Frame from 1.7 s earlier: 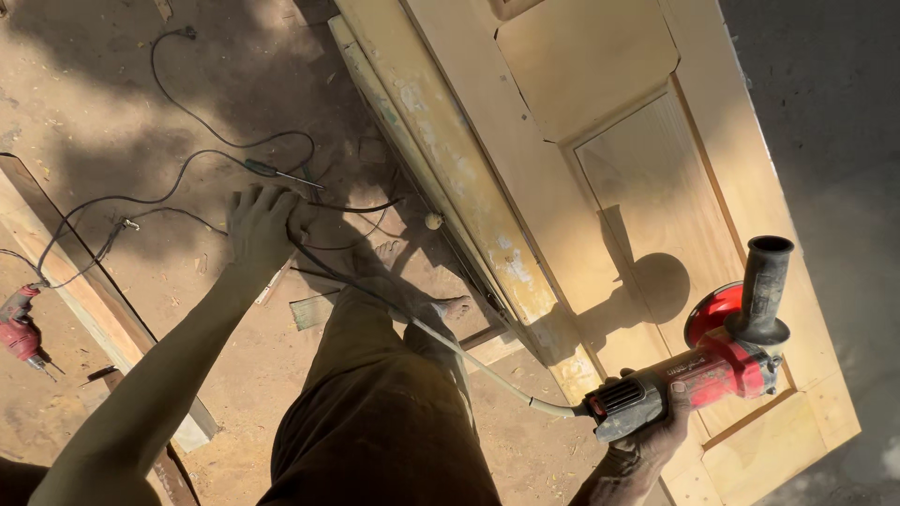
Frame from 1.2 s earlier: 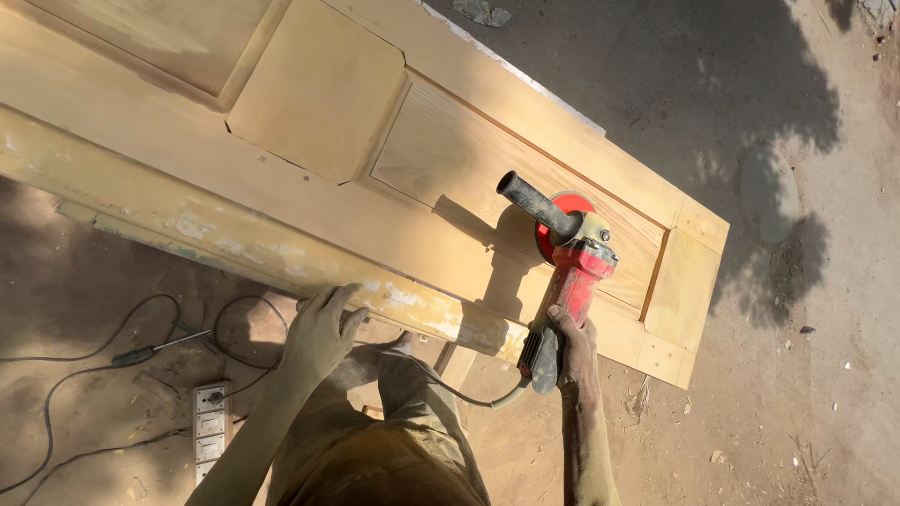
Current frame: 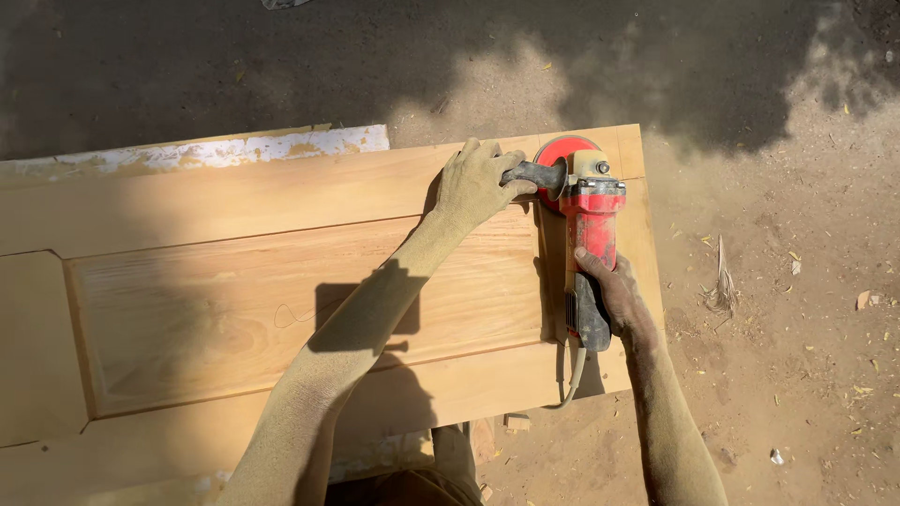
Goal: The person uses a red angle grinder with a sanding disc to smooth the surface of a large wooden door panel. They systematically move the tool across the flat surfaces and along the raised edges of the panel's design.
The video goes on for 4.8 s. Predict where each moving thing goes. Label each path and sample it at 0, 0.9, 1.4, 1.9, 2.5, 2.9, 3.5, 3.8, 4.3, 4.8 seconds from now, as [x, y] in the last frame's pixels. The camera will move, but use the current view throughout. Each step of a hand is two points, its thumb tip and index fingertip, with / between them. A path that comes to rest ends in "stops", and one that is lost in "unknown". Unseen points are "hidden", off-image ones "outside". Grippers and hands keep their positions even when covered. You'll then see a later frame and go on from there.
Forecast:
red angle grinder: [591, 225] [257, 208] [114, 234] [349, 215] [542, 179] [629, 184] [633, 173] [568, 180] [466, 190] [495, 212]
left hand: [537, 192]/[524, 158] [179, 227]/[150, 210] [34, 270]/[6, 262] [281, 223]/[267, 203] [476, 169]/[464, 144] [582, 148]/[574, 126] [595, 135]/[587, 118] [522, 149]/[507, 132] [402, 172]/[389, 154] [432, 193]/[419, 170]
right hand: [581, 250]/[575, 249] [264, 240]/[291, 237] [123, 269]/[160, 257] [355, 246]/[375, 245] [538, 213]/[544, 213] [619, 200]/[612, 219] [624, 190]/[611, 214] [561, 197]/[556, 221] [461, 214]/[468, 225] [488, 242]/[493, 248]

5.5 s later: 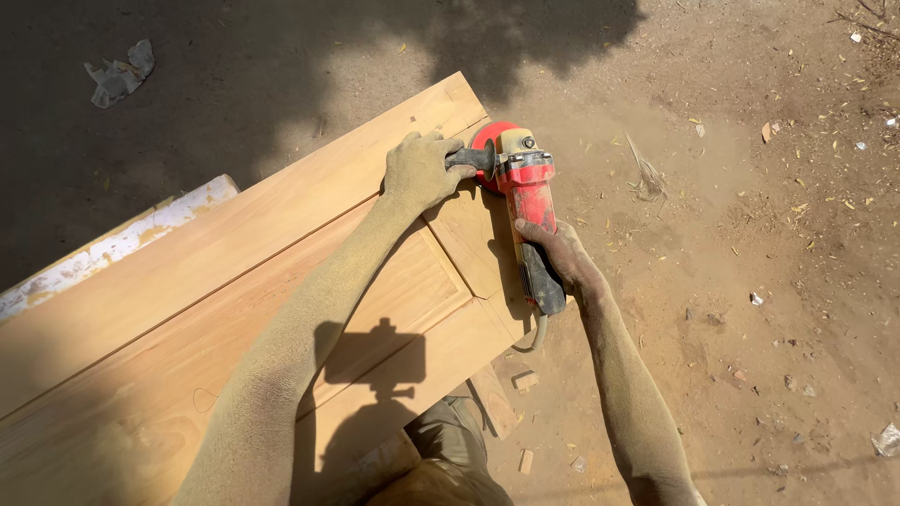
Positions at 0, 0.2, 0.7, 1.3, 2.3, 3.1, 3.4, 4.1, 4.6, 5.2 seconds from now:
red angle grinder: [527, 198] [539, 221] [573, 300] [531, 240] [452, 200] [535, 310] [478, 230] [489, 101] [537, 151] [597, 278]
left hand: [476, 175]/[460, 154] [490, 193]/[475, 170] [528, 264]/[515, 239] [482, 214]/[461, 190] [392, 185]/[368, 168] [487, 286]/[470, 261] [422, 221]/[398, 206] [433, 84]/[411, 77] [486, 134]/[461, 118] [551, 242]/[538, 217]
right hand: [520, 223]/[524, 236] [530, 242]/[531, 243] [559, 321]/[558, 332] [521, 266]/[521, 273] [444, 231]/[456, 232] [519, 337]/[523, 342] [474, 261]/[482, 261] [480, 129]/[489, 148] [533, 175]/[536, 191] [584, 306]/[581, 313]

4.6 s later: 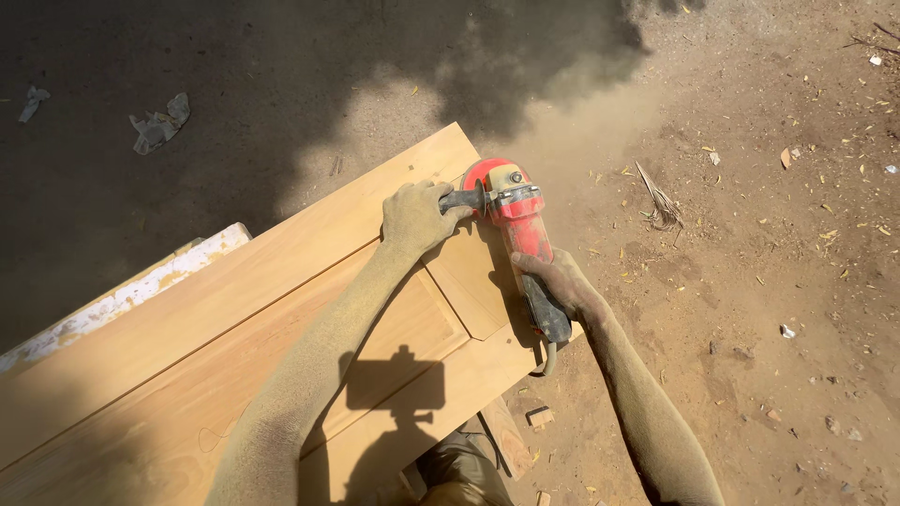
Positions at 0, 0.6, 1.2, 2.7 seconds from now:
red angle grinder: [523, 232] [580, 362] [450, 230] [468, 215]
left hand: [473, 215]/[451, 196] [534, 324]/[523, 296] [394, 215]/[372, 200] [411, 206]/[389, 194]
right hand: [518, 256]/[523, 268] [567, 388]/[565, 392] [443, 255]/[453, 269] [466, 243]/[475, 247]

